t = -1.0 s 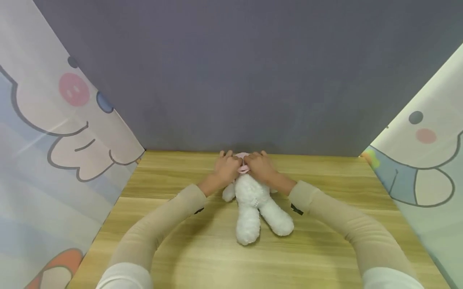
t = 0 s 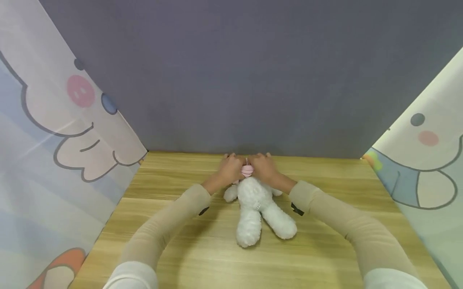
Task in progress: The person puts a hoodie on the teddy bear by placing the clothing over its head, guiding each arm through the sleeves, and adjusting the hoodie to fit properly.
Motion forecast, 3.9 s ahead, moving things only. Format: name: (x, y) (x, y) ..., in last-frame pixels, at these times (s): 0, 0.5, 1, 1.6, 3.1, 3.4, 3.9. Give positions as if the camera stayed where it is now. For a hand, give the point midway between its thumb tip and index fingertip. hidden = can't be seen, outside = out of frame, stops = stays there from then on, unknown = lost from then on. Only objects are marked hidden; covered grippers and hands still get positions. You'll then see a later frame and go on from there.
small pink hoodie: (247, 169) (250, 165) (248, 167) (249, 169) (252, 170) (249, 170) (256, 163)
left hand: (246, 172) (246, 169) (246, 170) (242, 168) (244, 171) (239, 174) (246, 162)
right hand: (251, 170) (253, 165) (254, 173) (257, 171) (261, 170) (257, 172) (265, 170)

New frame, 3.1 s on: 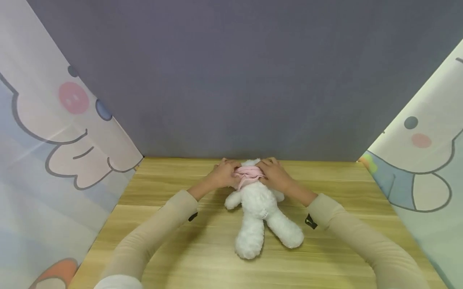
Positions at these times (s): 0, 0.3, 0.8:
white teddy bear: (258, 201) (255, 201) (246, 194)
left hand: (241, 176) (235, 179) (242, 167)

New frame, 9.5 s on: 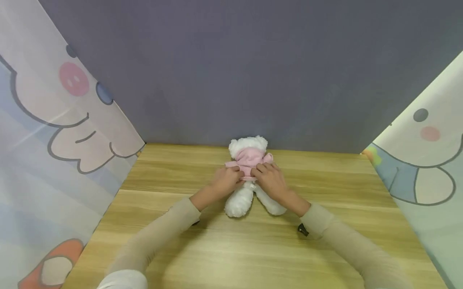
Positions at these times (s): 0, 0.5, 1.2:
left hand: (241, 183) (236, 183) (236, 167)

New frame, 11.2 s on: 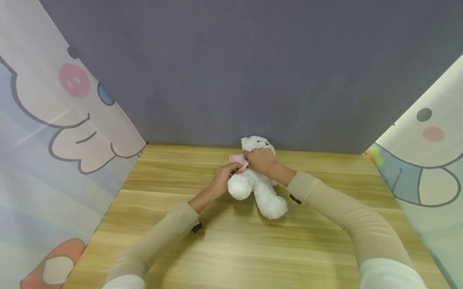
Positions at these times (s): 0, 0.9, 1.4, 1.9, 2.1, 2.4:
left hand: (242, 173) (234, 163) (227, 161) (229, 161) (224, 160) (226, 162)
right hand: (246, 162) (241, 172) (242, 181) (244, 179) (245, 182) (242, 176)

